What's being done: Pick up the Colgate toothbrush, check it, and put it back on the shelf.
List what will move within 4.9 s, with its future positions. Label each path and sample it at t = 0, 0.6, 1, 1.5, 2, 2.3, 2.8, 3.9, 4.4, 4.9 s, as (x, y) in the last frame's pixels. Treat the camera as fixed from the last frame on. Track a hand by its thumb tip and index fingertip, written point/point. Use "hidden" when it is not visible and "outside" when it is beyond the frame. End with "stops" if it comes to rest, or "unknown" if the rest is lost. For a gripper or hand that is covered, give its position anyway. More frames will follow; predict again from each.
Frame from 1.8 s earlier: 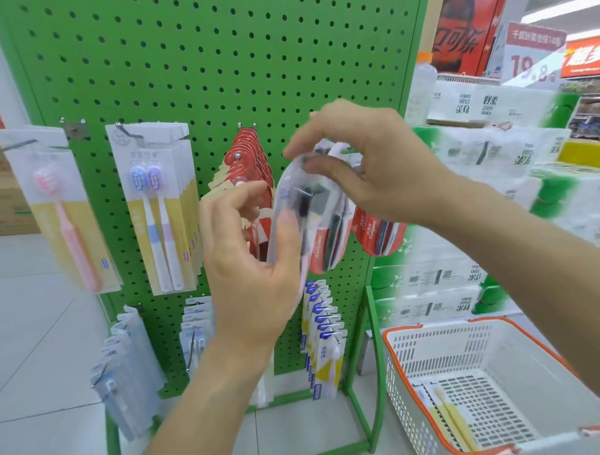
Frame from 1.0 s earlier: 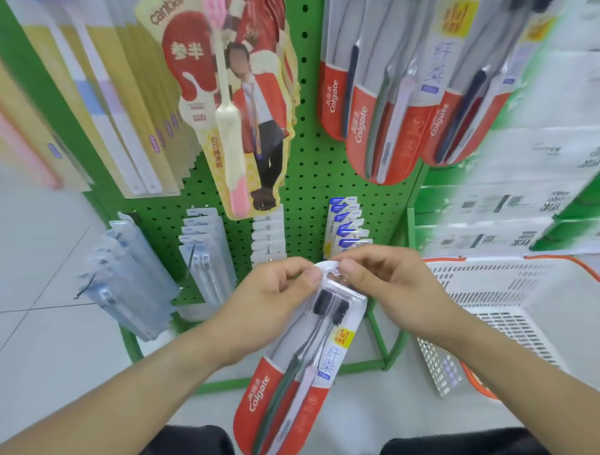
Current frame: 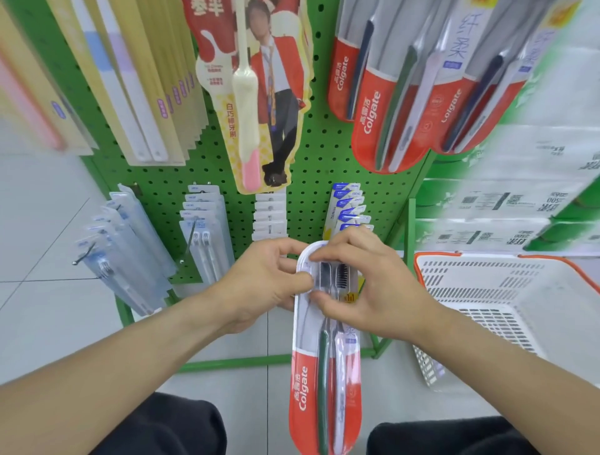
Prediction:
Colgate twin pack, green and lilac-white toothbrushes: (325, 349) (341, 335) (306, 328) (312, 299) (308, 297) (319, 289) (311, 275) (311, 252) (308, 243) (283, 263)
left hand: (307, 282)/(325, 263) (313, 263)/(324, 250) (306, 270)/(322, 269) (304, 266)/(314, 242) (306, 261)/(310, 242) (319, 278)/(327, 262) (312, 276)/(317, 256) (307, 334)/(315, 279) (310, 319)/(286, 271) (304, 325)/(309, 294)
right hand: (313, 292)/(311, 255) (327, 265)/(315, 249) (321, 267)/(328, 235) (316, 263)/(315, 257) (319, 276)/(307, 271) (326, 267)/(312, 260) (316, 311)/(305, 278) (319, 339)/(310, 279) (321, 320)/(311, 277) (297, 338)/(293, 305)

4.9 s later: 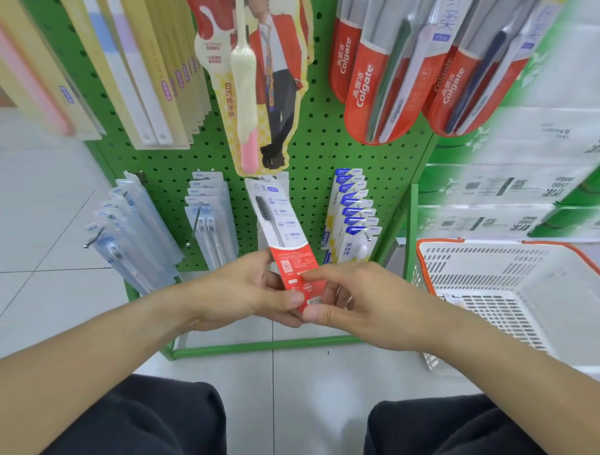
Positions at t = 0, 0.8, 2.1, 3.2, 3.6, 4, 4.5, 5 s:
Colgate twin pack, green and lilac-white toothbrushes: (286, 244) (314, 293) (329, 332) (309, 251) (328, 246) (331, 172) (412, 50) (406, 59)
left hand: (307, 302)/(312, 274) (301, 352)/(323, 324) (329, 307)/(332, 299) (311, 244)/(271, 220) (311, 263)/(325, 269) (311, 168)/(326, 166) (395, 91)/(402, 66) (398, 80)/(402, 61)
right hand: (301, 314)/(296, 284) (304, 301)/(306, 272) (330, 237)/(346, 256) (328, 313)/(319, 281) (299, 355)/(306, 316) (338, 240)/(350, 222) (455, 95)/(523, 9) (442, 89)/(497, 9)

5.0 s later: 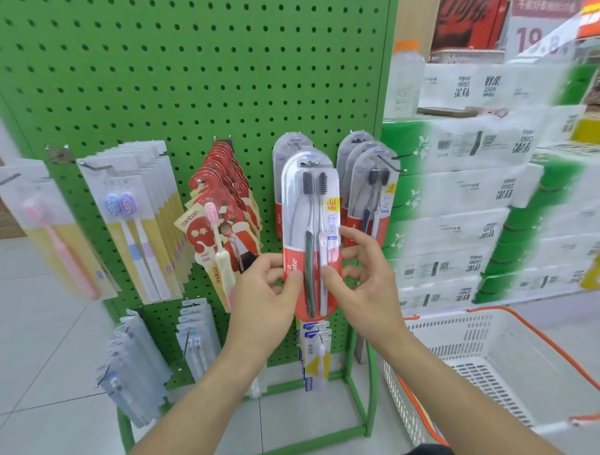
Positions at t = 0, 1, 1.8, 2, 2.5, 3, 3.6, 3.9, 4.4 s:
Colgate twin pack, green and lilac-white toothbrushes: (311, 236) (309, 217) stops
Colgate twin pack, navy and white toothbrushes: (282, 183) (286, 162) (273, 185) (268, 189) (270, 309) (296, 437) (293, 444) (290, 448) (288, 430)
left hand: (298, 267)/(298, 259) (321, 178)/(309, 160) (258, 177)/(256, 159) (256, 159)/(251, 139) (241, 269)/(244, 258) (274, 363)/(275, 373) (270, 357)/(276, 367) (269, 354)/(278, 362) (270, 354)/(282, 358)
right hand: (323, 267)/(338, 230) (296, 141)/(301, 139) (276, 137)/(275, 140) (274, 137)/(272, 137) (276, 254)/(275, 249) (282, 358)/(281, 362) (281, 354)/(281, 347) (267, 380)/(269, 352) (278, 368)/(277, 340)

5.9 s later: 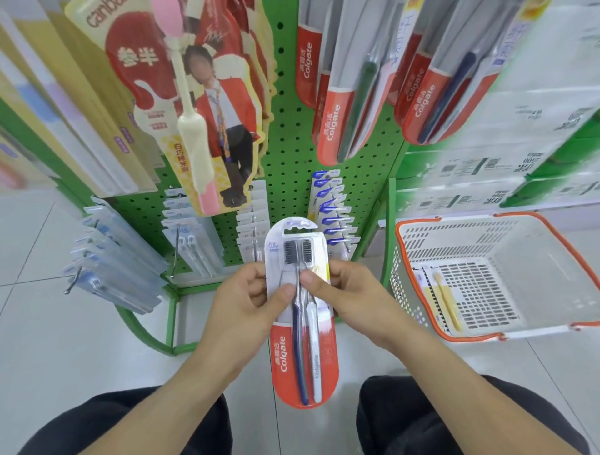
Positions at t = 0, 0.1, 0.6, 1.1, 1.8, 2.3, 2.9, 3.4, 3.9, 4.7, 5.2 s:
Colgate twin pack, navy and white toothbrushes: (301, 314) (302, 315) (308, 297) (306, 276) (299, 275) (290, 270) (275, 286) (298, 303) (304, 293) (310, 297) (315, 317)
left hand: (290, 288)/(287, 272) (288, 285)/(287, 271) (307, 297)/(303, 284) (307, 318)/(297, 293) (298, 343)/(288, 302) (294, 333)/(288, 305) (285, 324)/(299, 302) (305, 340)/(315, 305) (314, 359)/(317, 297) (309, 333)/(313, 301) (309, 349)/(314, 308)
right hand: (301, 276)/(293, 276) (302, 279)/(296, 278) (308, 280)/(303, 274) (308, 278)/(307, 265) (306, 339)/(300, 288) (296, 348)/(294, 280) (289, 376)/(283, 299) (302, 363)/(309, 270) (319, 361)/(308, 241) (319, 321)/(313, 290) (317, 300)/(314, 295)

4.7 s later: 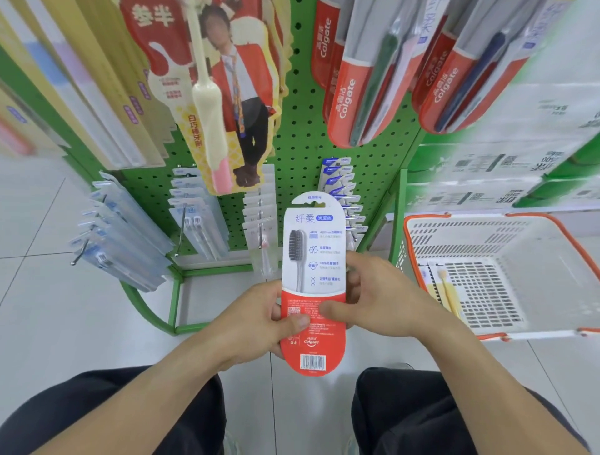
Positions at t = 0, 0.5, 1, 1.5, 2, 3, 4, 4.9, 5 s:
Colgate twin pack, navy and white toothbrushes: (314, 283) (318, 302) (312, 327) (306, 350) (303, 364) (340, 249) hidden hidden hidden
left hand: (311, 318)/(316, 288) (310, 334)/(317, 295) (303, 321)/(304, 277) (301, 283)/(306, 280) (303, 278)/(303, 287) (289, 296)/(318, 257) (416, 134)/outside outside outside
right hand: (321, 307)/(317, 276) (321, 285)/(318, 281) (310, 292)/(311, 296) (310, 289)/(313, 265) (309, 260)/(335, 287) (377, 215)/(369, 240) (501, 51)/(506, 66) outside outside

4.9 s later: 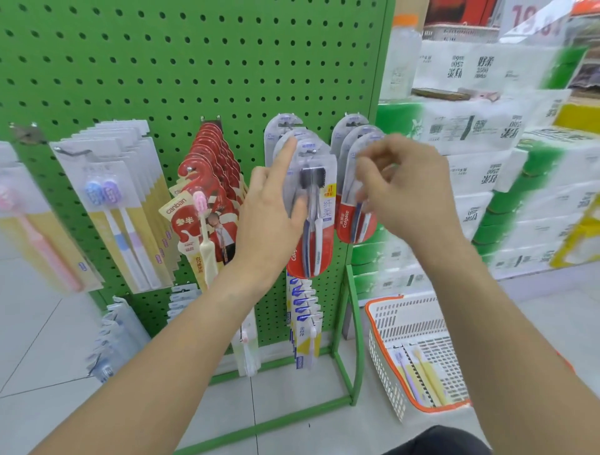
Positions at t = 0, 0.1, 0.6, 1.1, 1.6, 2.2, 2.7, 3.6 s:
Colgate twin pack, navy and white toothbrushes: (311, 208) (311, 206) (305, 193) stops
Colgate twin pack, white and green toothbrushes: (276, 148) (276, 148) (273, 152) (257, 147) (278, 64) (320, 138) (314, 385) (278, 434)
left hand: (302, 188)/(287, 135) (300, 190)/(287, 136) (300, 189)/(286, 135) (298, 181)/(283, 129) (294, 171)/(276, 118) (305, 218)/(323, 188) (288, 323)/(293, 326) (262, 349)/(269, 358)
right hand: (363, 163)/(356, 167) (353, 116)/(345, 120) (285, 119)/(277, 112) (273, 105)/(270, 106) (341, 3)/(338, 9) (377, 77)/(366, 87) (288, 301)/(281, 300) (265, 382)/(264, 356)

